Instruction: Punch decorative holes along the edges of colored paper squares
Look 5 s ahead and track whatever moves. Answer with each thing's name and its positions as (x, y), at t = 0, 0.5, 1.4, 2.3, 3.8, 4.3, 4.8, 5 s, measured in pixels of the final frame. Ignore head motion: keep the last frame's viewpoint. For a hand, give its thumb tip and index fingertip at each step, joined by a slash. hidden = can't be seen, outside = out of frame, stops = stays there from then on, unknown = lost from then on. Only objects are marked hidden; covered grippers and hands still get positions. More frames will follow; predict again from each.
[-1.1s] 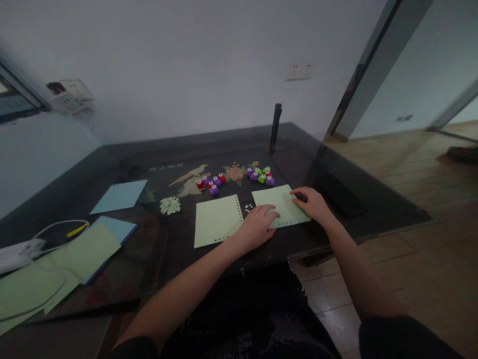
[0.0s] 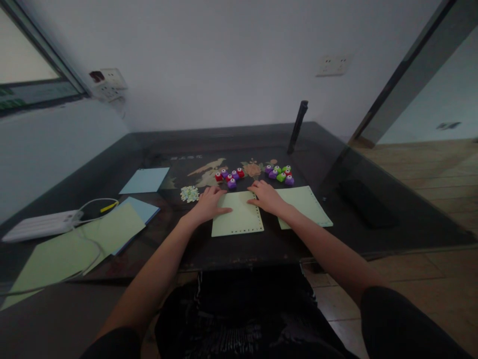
light green paper square with punched edges: (238, 213) (238, 211) (248, 185) (243, 176) (276, 160) stops
left hand: (231, 209)/(228, 193) (230, 209)/(225, 192) (233, 196)/(232, 201) (228, 190)/(229, 195) (220, 189)/(223, 190) (226, 176)/(230, 175) (231, 182)/(229, 180) (234, 186)/(231, 181)
right hand: (249, 202)/(247, 191) (251, 199)/(252, 194) (266, 174)/(268, 174) (255, 189)/(256, 187) (282, 178)/(282, 176) stops

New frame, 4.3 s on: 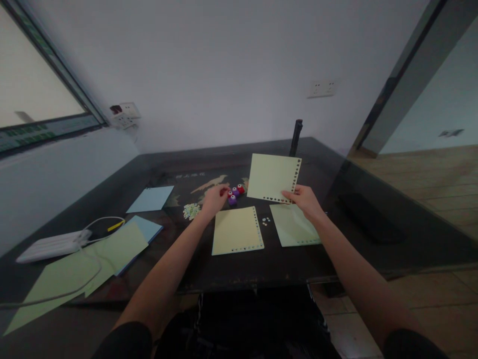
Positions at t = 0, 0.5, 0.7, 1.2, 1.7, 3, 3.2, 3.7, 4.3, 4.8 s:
small purple craft punch: (225, 190) (225, 190) (225, 190) (225, 190) (225, 190) (225, 190) (225, 190) (225, 190) (226, 188) (236, 182)
left hand: (227, 193)/(230, 192) (232, 199)/(230, 197) (235, 202)/(232, 198) (217, 195)/(217, 188) (221, 198)/(221, 191) (223, 198)/(222, 192) (223, 199)/(223, 193) (225, 196)/(220, 188) (229, 190)/(224, 191) (239, 183)/(238, 178)

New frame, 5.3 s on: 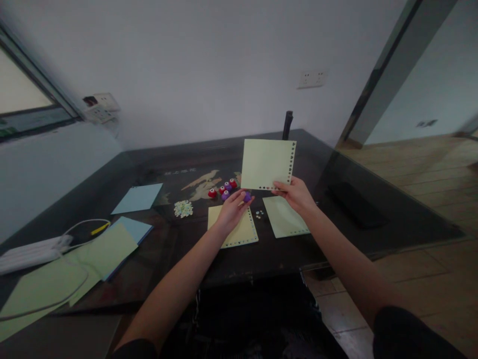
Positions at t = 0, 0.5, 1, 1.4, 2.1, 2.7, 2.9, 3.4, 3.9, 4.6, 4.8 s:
light green paper square with punched edges: (267, 165) (266, 168) (269, 166) (267, 168) (263, 172) stops
left hand: (246, 193)/(247, 191) (258, 201)/(254, 195) (258, 200)/(253, 194) (258, 199)/(253, 195) (254, 197)/(252, 196) stops
right hand: (273, 183)/(275, 179) (271, 187)/(273, 182) (272, 187)/(273, 182) (270, 187)/(272, 182) (266, 192)/(267, 188) stops

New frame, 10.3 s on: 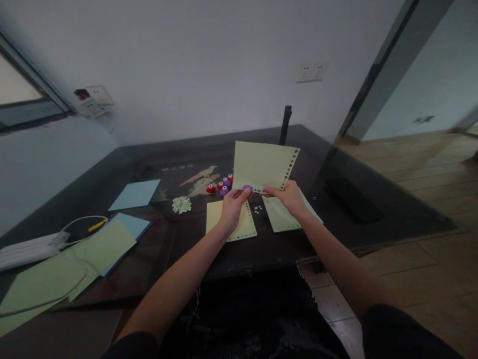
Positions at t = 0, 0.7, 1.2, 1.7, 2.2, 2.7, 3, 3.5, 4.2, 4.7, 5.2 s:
light green paper square with punched edges: (264, 167) (267, 163) (271, 161) (271, 161) (271, 161) (266, 165) (261, 166) (259, 169) (283, 153) (313, 151) (315, 159)
small purple craft punch: (247, 189) (251, 191) (256, 197) (257, 207) (256, 204) (253, 201) (251, 201) (251, 201) (248, 199) (256, 190) (264, 181)
left hand: (251, 189)/(250, 189) (254, 191)/(253, 189) (261, 199)/(259, 194) (261, 213)/(264, 202) (258, 199)/(261, 201) (253, 193)/(258, 201) (250, 193)/(256, 200) (251, 192)/(257, 197) (250, 189)/(253, 193) (260, 186)/(258, 188) (272, 183)/(267, 183)
right hand: (264, 189)/(264, 185) (266, 186)/(266, 181) (268, 184)/(270, 180) (268, 184)/(269, 180) (268, 184)/(269, 180) (266, 186)/(265, 183) (264, 185)/(261, 183) (263, 186)/(260, 185) (280, 174)/(279, 175) (306, 175)/(305, 174) (309, 182)/(308, 182)

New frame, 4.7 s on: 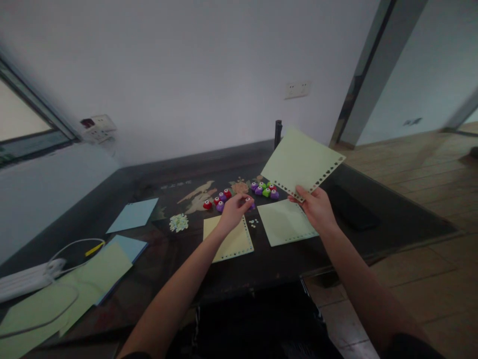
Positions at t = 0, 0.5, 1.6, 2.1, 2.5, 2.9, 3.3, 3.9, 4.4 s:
light green paper square with punched edges: (300, 164) (304, 171) (286, 182) (271, 195) (272, 195) (281, 208) (287, 218) stops
small purple craft punch: (250, 203) (259, 194) hidden hidden hidden hidden (261, 196) stops
left hand: (254, 200)/(252, 201) (267, 195)/(262, 195) (257, 187)/(260, 191) (250, 200)/(249, 199) (253, 201)/(246, 193) (262, 212)/(260, 209) (266, 223)/(265, 215) (253, 208)/(252, 199) (256, 202)/(256, 199)
right hand: (295, 187)/(296, 185) (300, 193)/(300, 193) (292, 200)/(291, 197) (283, 210)/(283, 200) (290, 202)/(291, 199) (300, 203)/(300, 199) (305, 211)/(302, 205) stops

